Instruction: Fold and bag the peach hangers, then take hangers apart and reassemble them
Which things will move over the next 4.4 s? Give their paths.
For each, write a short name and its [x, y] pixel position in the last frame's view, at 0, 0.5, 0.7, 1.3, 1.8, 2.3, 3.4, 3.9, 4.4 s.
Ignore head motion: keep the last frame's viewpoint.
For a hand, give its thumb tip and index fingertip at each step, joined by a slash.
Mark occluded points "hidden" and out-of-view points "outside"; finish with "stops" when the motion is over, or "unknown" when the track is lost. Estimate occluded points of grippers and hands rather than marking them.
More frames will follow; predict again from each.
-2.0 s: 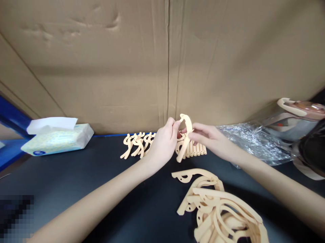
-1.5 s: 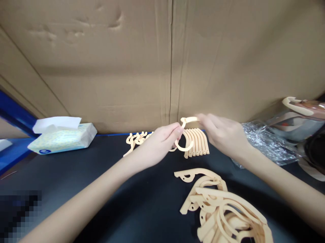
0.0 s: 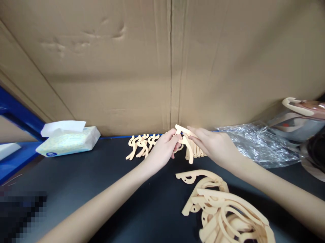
peach folding hanger: [186, 135] [185, 145] [209, 136] [210, 135] [207, 142] hidden hidden hidden hidden
peach folding hanger: [204, 174] [204, 174] [204, 174] [204, 174] [205, 173] [209, 158] [180, 123] [173, 133] [175, 147]
left hand: [181, 134]/[179, 143] [184, 142]/[185, 152] [181, 142]/[178, 147] [156, 140]/[154, 139] [187, 177]/[186, 173] [174, 130]/[177, 141] [179, 132]/[182, 135] [179, 147]/[184, 146] [183, 151]/[173, 153]
right hand: [191, 137]/[189, 131] [195, 143]/[189, 146] [202, 125]/[198, 130] [216, 142]/[212, 141] [212, 148]/[206, 147] [189, 133]/[188, 135] [207, 113]/[216, 109] [191, 135]/[187, 135] [206, 129]/[208, 133]

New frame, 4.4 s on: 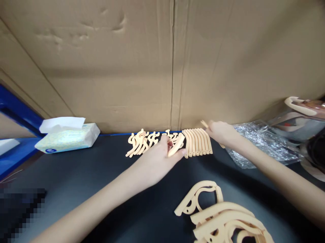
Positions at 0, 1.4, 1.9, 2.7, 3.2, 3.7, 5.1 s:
peach folding hanger: [176, 145] [173, 142] [175, 135] [181, 123] [184, 127] [228, 145] [207, 137]
left hand: [183, 149]/[173, 151] [180, 142]/[170, 154] unknown

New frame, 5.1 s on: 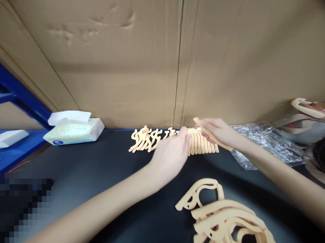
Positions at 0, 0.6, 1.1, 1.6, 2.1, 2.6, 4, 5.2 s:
peach folding hanger: [211, 134] [201, 131] [193, 138] hidden hidden hidden hidden hidden
peach folding hanger: [203, 188] [203, 188] [205, 187] [207, 172] [200, 136] [226, 139] [173, 128] [165, 141]
left hand: [188, 134]/[187, 139] [153, 132]/[150, 128] [186, 203]/[182, 193] [188, 156]/[188, 151] [181, 113]/[185, 123] [181, 122]/[175, 131] [180, 139]/[186, 137] [178, 136]/[165, 137]
right hand: [198, 120]/[199, 132] [205, 139]/[201, 138] [201, 149]/[194, 148] [196, 164]/[195, 164] [196, 120]/[191, 114] [200, 108]/[195, 115] [194, 124]/[189, 120] [200, 132]/[198, 130]

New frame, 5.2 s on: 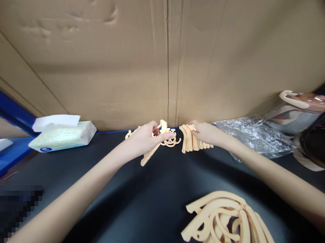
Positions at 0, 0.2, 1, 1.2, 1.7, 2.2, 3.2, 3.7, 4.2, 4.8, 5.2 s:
peach folding hanger: [158, 140] [162, 141] [178, 127] [185, 112] [215, 139] [211, 142] [172, 129] [187, 139] [213, 127] [205, 135] [204, 136]
left hand: [171, 135]/[159, 136] [171, 128]/[161, 134] [172, 122]/[175, 129] [172, 118]/[172, 131] [175, 131]/[174, 139] [173, 128]/[168, 139] [171, 129]/[175, 133] [170, 133]/[170, 139] [148, 129]/[145, 130] [195, 240]/[175, 216] outside/[185, 237]
right hand: [194, 130]/[192, 127] [193, 127]/[189, 124] [181, 125]/[181, 128] [193, 112]/[187, 109] [190, 115]/[188, 123] [202, 105]/[200, 105] [186, 128]/[182, 126] [183, 133]/[184, 142] [212, 116]/[208, 121] [206, 136]/[198, 136] [201, 140]/[193, 139]

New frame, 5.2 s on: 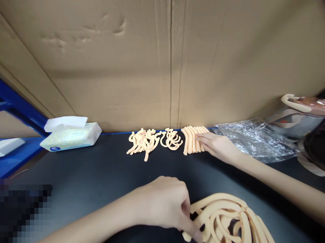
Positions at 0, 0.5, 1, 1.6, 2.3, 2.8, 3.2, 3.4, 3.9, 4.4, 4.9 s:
peach folding hanger: [215, 212] [207, 181] [222, 165] [238, 139] [177, 129] [168, 135] [155, 155] [168, 148] [162, 157] [170, 152] [178, 132]
left hand: outside/[186, 236] [188, 155]/[188, 160] [174, 126]/[172, 139] [142, 124]/[138, 132] [169, 125]/[171, 143] [175, 136]/[180, 140] [177, 145]/[173, 151] [178, 152]/[174, 156] [176, 136]/[172, 152] [181, 135]/[172, 145] [175, 124]/[172, 127]
right hand: [203, 142]/[195, 141] [190, 161]/[184, 157] [189, 132]/[190, 140] [206, 107]/[201, 114] [202, 116]/[209, 113] [189, 130]/[191, 129] [190, 137]/[186, 136] [190, 133]/[192, 137] [199, 128]/[199, 129] [196, 125]/[194, 128] [184, 137]/[186, 142]

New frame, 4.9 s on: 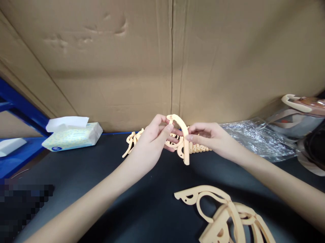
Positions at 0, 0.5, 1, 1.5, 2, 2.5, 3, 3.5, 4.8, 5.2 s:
peach folding hanger: [180, 132] [182, 124] [224, 146] [193, 126] [180, 133] [208, 128] [210, 127] [208, 136] hidden hidden
peach folding hanger: [222, 198] [222, 198] [222, 198] [222, 198] [222, 198] [222, 198] [222, 198] [222, 196] [216, 157] [226, 137]
left hand: [177, 124]/[174, 127] [179, 128]/[174, 141] [175, 132]/[170, 141] [182, 128]/[184, 142] [177, 130]/[181, 138] [177, 130]/[177, 138] [148, 129]/[146, 128] [191, 210]/[186, 189] [179, 132]/[176, 143] [149, 126]/[146, 131]
right hand: [186, 137]/[188, 141] [195, 126]/[191, 123] [197, 121]/[203, 131] [204, 112]/[209, 110] [190, 133]/[196, 134] [199, 115]/[199, 127] [212, 128]/[209, 128] [210, 143]/[203, 141] [188, 134]/[195, 143] [200, 123]/[201, 128]

